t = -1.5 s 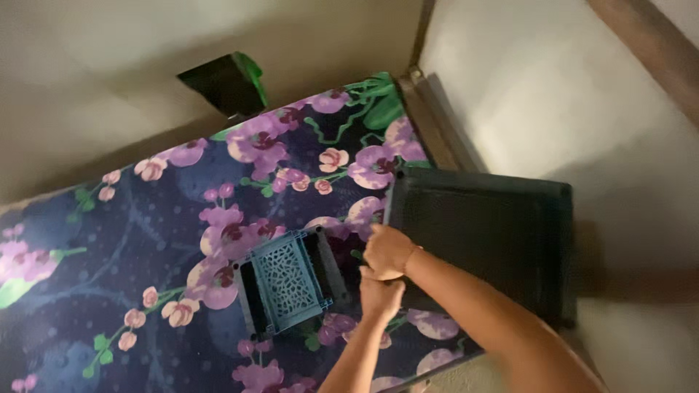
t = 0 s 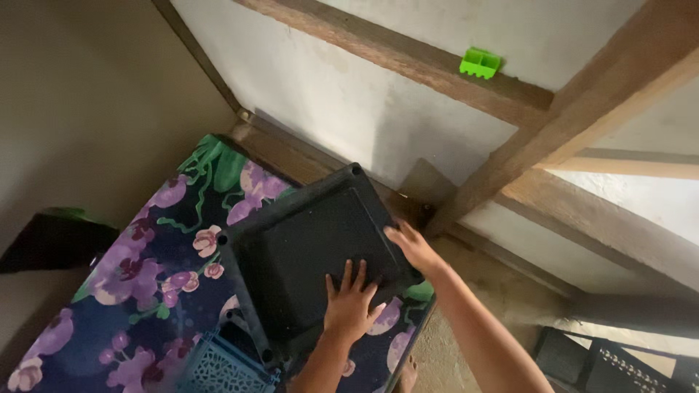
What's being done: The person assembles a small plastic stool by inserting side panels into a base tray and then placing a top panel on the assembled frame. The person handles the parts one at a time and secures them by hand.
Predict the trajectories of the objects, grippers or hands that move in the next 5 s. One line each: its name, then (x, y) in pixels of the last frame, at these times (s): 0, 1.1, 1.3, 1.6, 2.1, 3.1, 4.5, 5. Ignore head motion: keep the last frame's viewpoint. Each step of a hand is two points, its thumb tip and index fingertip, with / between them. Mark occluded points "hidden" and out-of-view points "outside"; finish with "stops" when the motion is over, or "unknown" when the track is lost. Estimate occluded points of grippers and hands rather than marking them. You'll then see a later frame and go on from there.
blue lattice side panel: (224, 373) (224, 373) (224, 373) (224, 373) (224, 373) (203, 385) (202, 272) (204, 264)
left hand: (382, 307)/(375, 282) (365, 308)/(350, 279) (335, 308)/(320, 287) (273, 332)/(264, 307) outside/(207, 391) outside (193, 377)/(151, 351) (195, 379)/(150, 352)
right hand: (392, 230)/(403, 220) (349, 205)/(368, 173) (367, 235)/(388, 203) (366, 262)/(382, 220) outside (247, 371)/(246, 365) (254, 316)/(261, 314) (253, 322)/(272, 291)

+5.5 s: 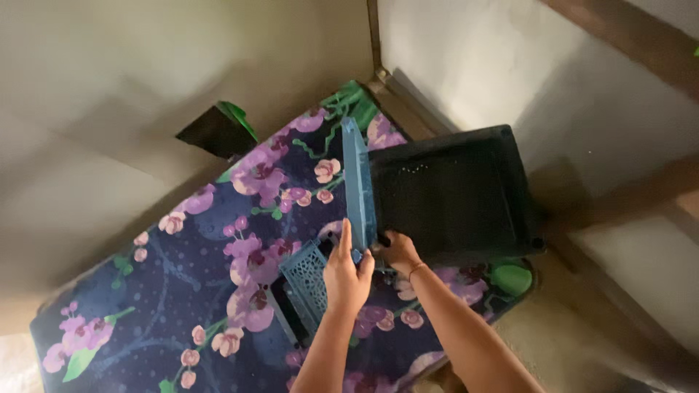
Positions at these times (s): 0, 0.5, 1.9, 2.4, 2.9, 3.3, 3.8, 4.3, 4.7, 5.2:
blue lattice side panel: (358, 188) (364, 195) (371, 203) (367, 200) (374, 187) (379, 191) stops
blue lattice side panel: (309, 286) (309, 286) (309, 286) (309, 286) (309, 286) (309, 286) (309, 288) (309, 286) (284, 295) (293, 282)
left hand: (369, 250)/(345, 218) (372, 257)/(349, 221) (377, 270)/(354, 236) (374, 266)/(349, 233) (390, 267)/(358, 233) (345, 327)/(336, 308) (331, 350)/(321, 335) (326, 357)/(319, 345) (283, 353)/(258, 350) (294, 340)/(279, 324)
right hand: (372, 246)/(383, 236) (375, 205)/(384, 178) (374, 238)/(370, 196) (379, 262)/(374, 225) (402, 258)/(415, 246) (360, 316)/(359, 311) (338, 297)/(343, 284) (337, 291)/(342, 286) (328, 305)/(330, 287) (363, 334)/(360, 303)

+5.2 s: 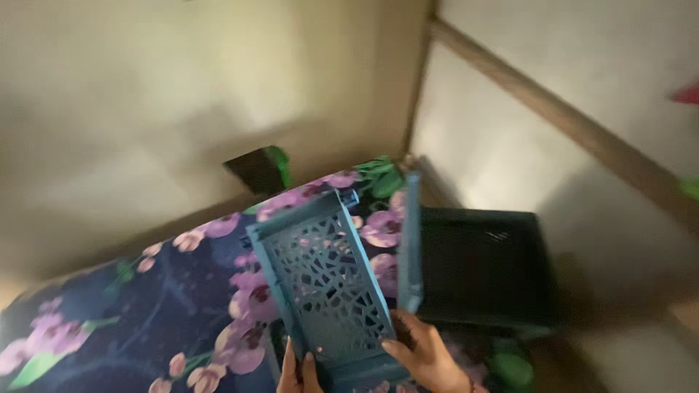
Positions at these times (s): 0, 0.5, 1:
blue lattice side panel: (322, 289) (503, 234) (612, 247)
left hand: (303, 350)/(292, 333) (459, 298)/(446, 274) (556, 297)/(552, 275)
right hand: (383, 343)/(382, 318) (513, 346)/(520, 320) (617, 313)/(616, 309)

